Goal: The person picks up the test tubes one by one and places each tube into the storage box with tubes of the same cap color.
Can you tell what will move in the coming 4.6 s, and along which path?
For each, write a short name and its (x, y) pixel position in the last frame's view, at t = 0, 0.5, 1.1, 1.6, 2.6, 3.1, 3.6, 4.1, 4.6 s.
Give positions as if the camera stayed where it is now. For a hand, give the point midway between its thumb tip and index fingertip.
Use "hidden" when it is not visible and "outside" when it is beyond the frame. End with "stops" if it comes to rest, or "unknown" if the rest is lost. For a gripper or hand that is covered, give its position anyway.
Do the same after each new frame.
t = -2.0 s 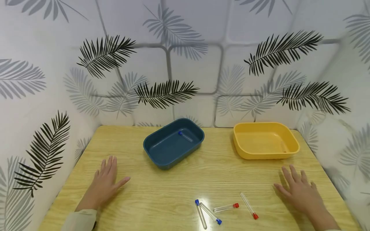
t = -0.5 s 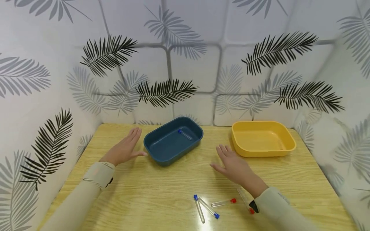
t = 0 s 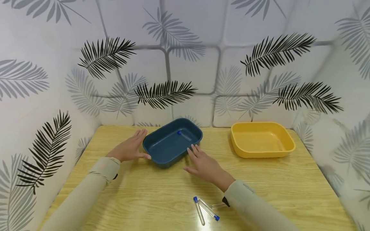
dark blue storage box: (173, 142) (173, 142) (172, 142) (169, 144) (166, 151) (165, 156) stops
left hand: (153, 141) (155, 143) (154, 147) (154, 153) (151, 165) (152, 172) (152, 173) (155, 164) (196, 156)
right hand: (187, 155) (186, 153) (184, 153) (182, 154) (183, 157) (184, 160) (184, 160) (197, 154) (242, 141)

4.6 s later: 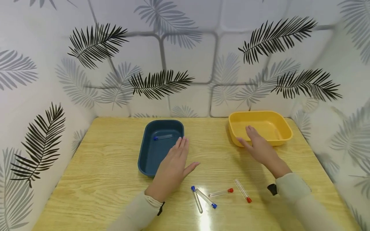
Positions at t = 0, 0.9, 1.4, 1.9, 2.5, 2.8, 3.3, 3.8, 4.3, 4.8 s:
yellow storage box: (260, 129) (260, 129) (260, 129) (257, 129) (250, 132) (245, 133) (238, 136) (231, 138) (226, 139) (223, 141)
left hand: (193, 148) (236, 142) (237, 141) (235, 144) (234, 151) (233, 154) (233, 160) (234, 164) (234, 167) (235, 169)
right hand: (239, 132) (277, 136) (276, 135) (273, 135) (266, 132) (261, 132) (255, 130) (247, 124) (239, 122) (231, 121)

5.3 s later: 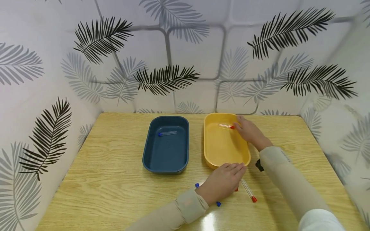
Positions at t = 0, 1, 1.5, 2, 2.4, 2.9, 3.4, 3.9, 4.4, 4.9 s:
red-capped test tube: (248, 190) (248, 190) (248, 190) (248, 190) (248, 190) (248, 190) (249, 188) (249, 187) (251, 184) (263, 164)
left hand: (240, 170) (235, 169) (227, 158) (205, 143) (207, 148) stops
right hand: (232, 119) (227, 119) (233, 119) (254, 140) (251, 162) (242, 175) (241, 178) (241, 178) (243, 176) (254, 154)

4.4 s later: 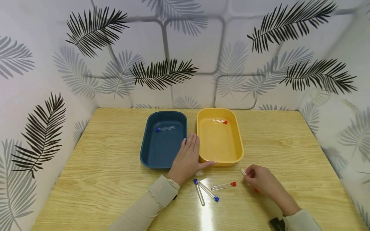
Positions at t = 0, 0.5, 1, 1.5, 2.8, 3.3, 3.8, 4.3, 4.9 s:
red-capped test tube: (249, 180) (261, 160) (256, 141) (238, 128) (204, 124) (202, 128) stops
right hand: (241, 172) (252, 150) (248, 133) (232, 121) (203, 122) (201, 125) (201, 125) (202, 125) (213, 120)

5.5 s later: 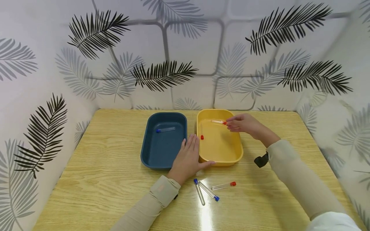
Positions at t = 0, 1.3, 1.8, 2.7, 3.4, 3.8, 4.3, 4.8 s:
red-capped test tube: (224, 186) (224, 186) (224, 186) (224, 186) (224, 187) (224, 186) (225, 186) (231, 181)
right hand: (225, 122) (246, 157) (239, 169) (224, 179) (218, 182) (219, 182) (222, 180) (227, 176)

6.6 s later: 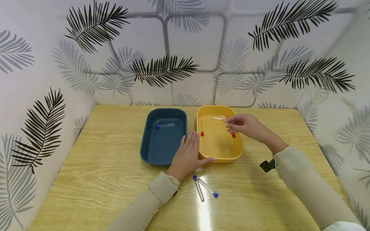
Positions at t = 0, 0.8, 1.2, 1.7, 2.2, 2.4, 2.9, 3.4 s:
red-capped test tube: (229, 127) (218, 127) (215, 128) (213, 128) (214, 128) (214, 128) (206, 133) (206, 133)
right hand: (224, 125) (214, 125) (211, 126) (210, 126) (210, 126) (210, 126) (212, 125) (218, 128)

